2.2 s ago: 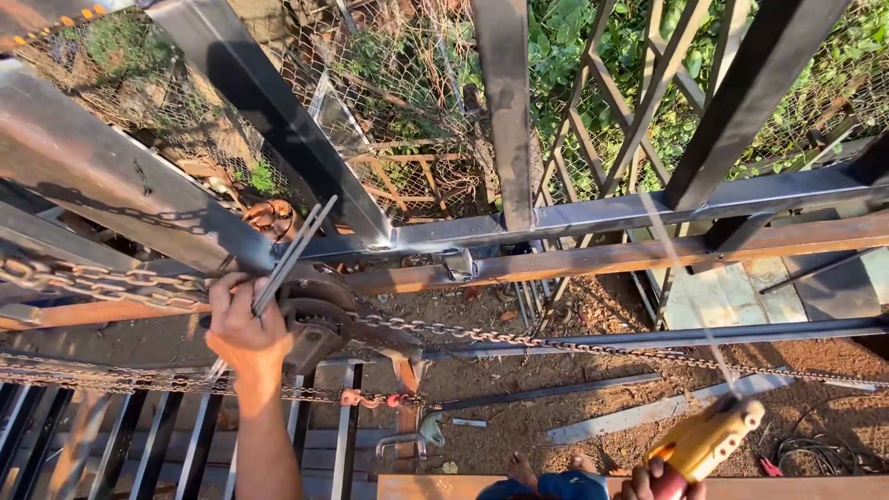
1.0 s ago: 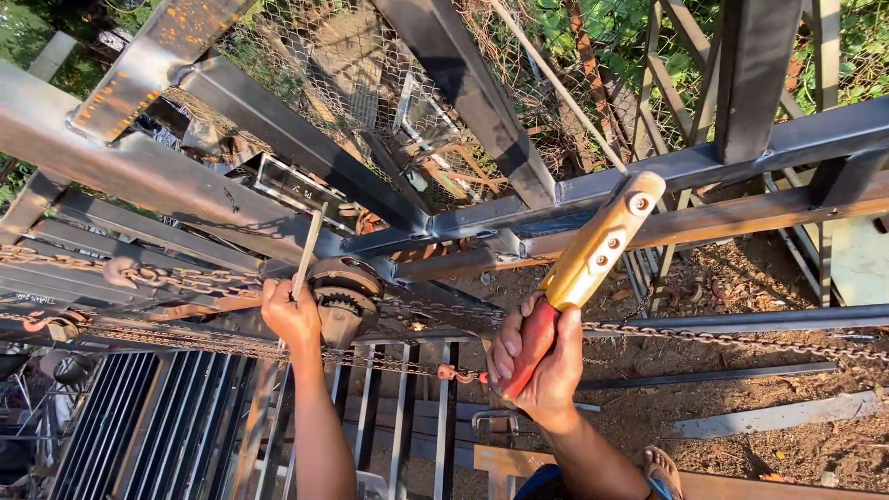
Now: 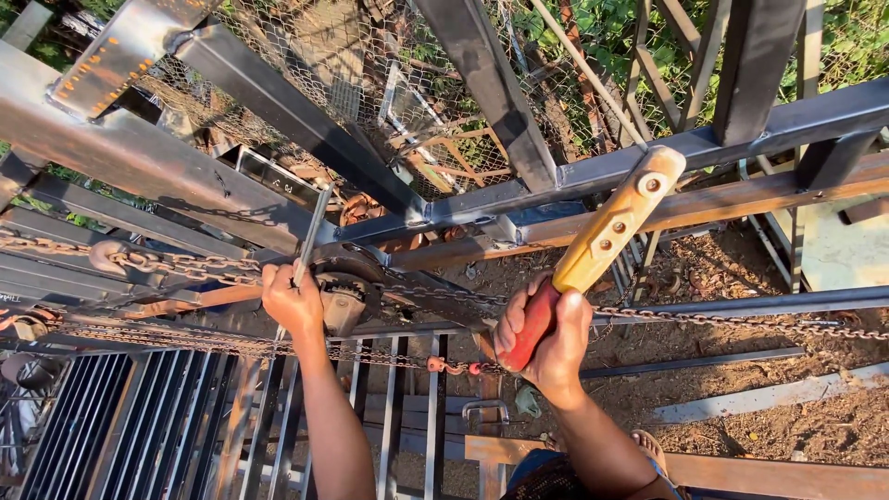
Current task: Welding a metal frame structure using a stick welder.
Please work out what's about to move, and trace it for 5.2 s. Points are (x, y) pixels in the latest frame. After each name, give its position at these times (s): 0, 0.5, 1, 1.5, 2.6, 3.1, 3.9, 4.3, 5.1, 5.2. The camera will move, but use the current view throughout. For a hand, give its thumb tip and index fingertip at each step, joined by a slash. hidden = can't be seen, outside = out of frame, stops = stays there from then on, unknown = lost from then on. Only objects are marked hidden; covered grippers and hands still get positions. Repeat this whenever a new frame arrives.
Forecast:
yellow and red electrode holder with rod: (585, 257) (576, 262) (586, 243) (593, 253) (590, 259) (603, 264) (590, 250) (585, 248) (575, 253) (564, 249)
right hand: (582, 296)/(536, 292) (565, 300)/(527, 297) (609, 262)/(560, 277) (576, 297)/(539, 296) (554, 304)/(530, 302) (575, 307)/(543, 295) (563, 298)/(532, 295) (559, 295)/(530, 293) (532, 301)/(524, 296) (517, 299)/(518, 292)

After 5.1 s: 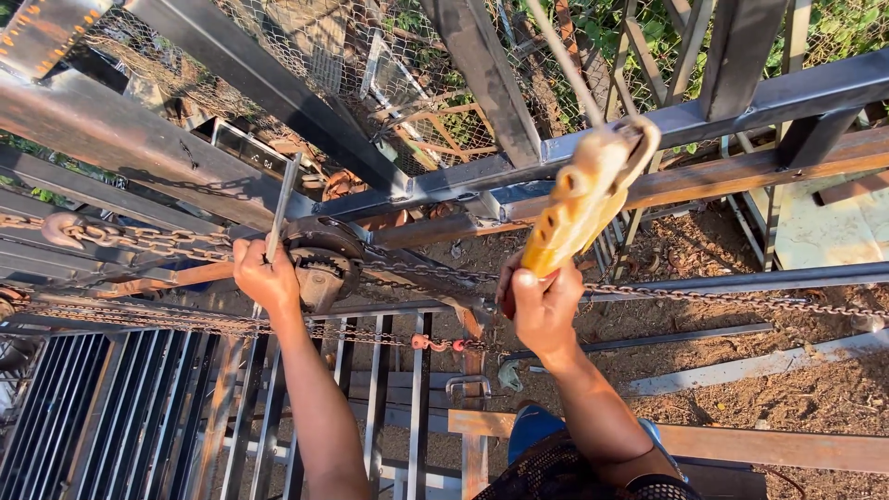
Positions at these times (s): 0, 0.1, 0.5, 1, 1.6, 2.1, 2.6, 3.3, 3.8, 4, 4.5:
yellow and red electrode holder with rod: (569, 222) (558, 219) (573, 222) (604, 222) (584, 213) (578, 214) (581, 216) (569, 216) (577, 218) (569, 214) (574, 220)
right hand: (526, 271)/(517, 267) (510, 269)/(511, 263) (533, 273)/(517, 267) (589, 263)/(545, 259) (592, 243)/(541, 249) (586, 244)/(533, 254) (591, 244)/(539, 253) (578, 243)/(527, 255) (585, 248)/(531, 255) (575, 246)/(524, 253) (577, 251)/(525, 255)

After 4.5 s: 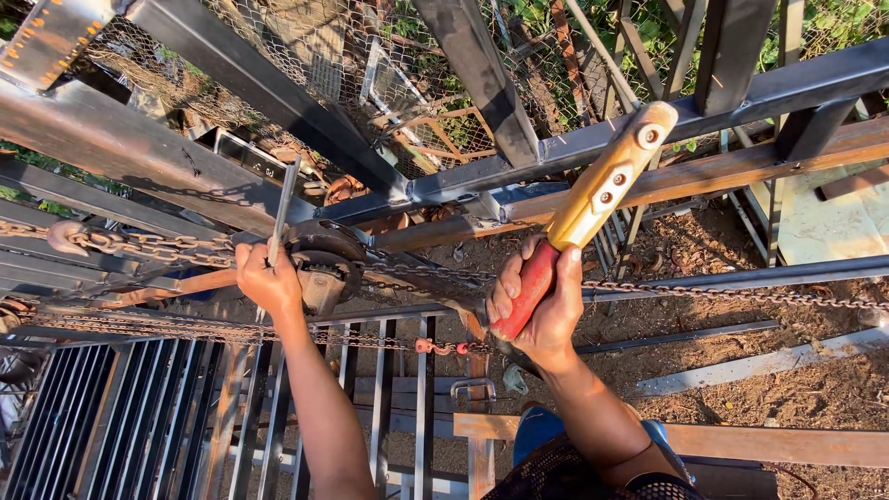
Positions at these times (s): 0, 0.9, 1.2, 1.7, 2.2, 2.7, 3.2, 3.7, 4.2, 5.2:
yellow and red electrode holder with rod: (578, 219) (578, 220) (574, 216) (570, 212) (576, 214) (570, 213) (568, 212) (576, 218) (569, 213) (561, 208)
right hand: (582, 251)/(530, 256) (581, 252)/(530, 255) (578, 248)/(526, 253) (575, 244)/(523, 252) (580, 246)/(529, 252) (575, 245)/(524, 254) (574, 245)/(523, 254) (581, 248)/(530, 254) (571, 246)/(521, 253) (575, 231)/(524, 245)

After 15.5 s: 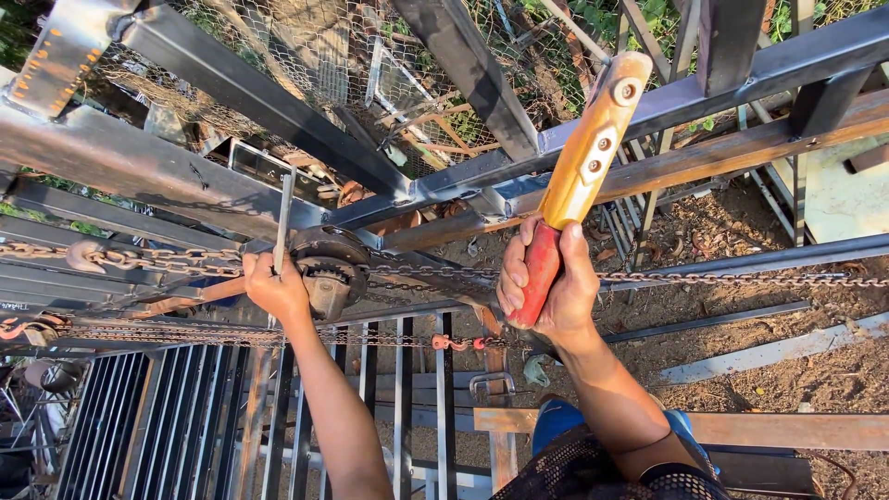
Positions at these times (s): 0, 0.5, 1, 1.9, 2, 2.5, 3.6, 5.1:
yellow and red electrode holder with rod: (571, 189) (588, 199) (573, 191) (578, 192) (576, 192) (671, 245) (536, 324) (524, 164)
bunch of grey welding rods: (281, 247) (281, 246) (286, 245) (291, 243) (291, 243) (301, 242) (350, 240) (426, 281)
left hand: (284, 251)/(280, 260) (283, 249)/(279, 259) (287, 249)/(283, 258) (293, 246)/(287, 256) (294, 248)/(289, 257) (296, 239)/(293, 255) (336, 249)/(339, 226) (390, 255)/(467, 187)
right hand: (581, 224)/(528, 240) (593, 230)/(540, 240) (582, 224)/(530, 238) (586, 225)/(534, 237) (585, 225)/(534, 236) (650, 282)/(590, 265) (472, 328)/(508, 289) (465, 209)/(497, 202)

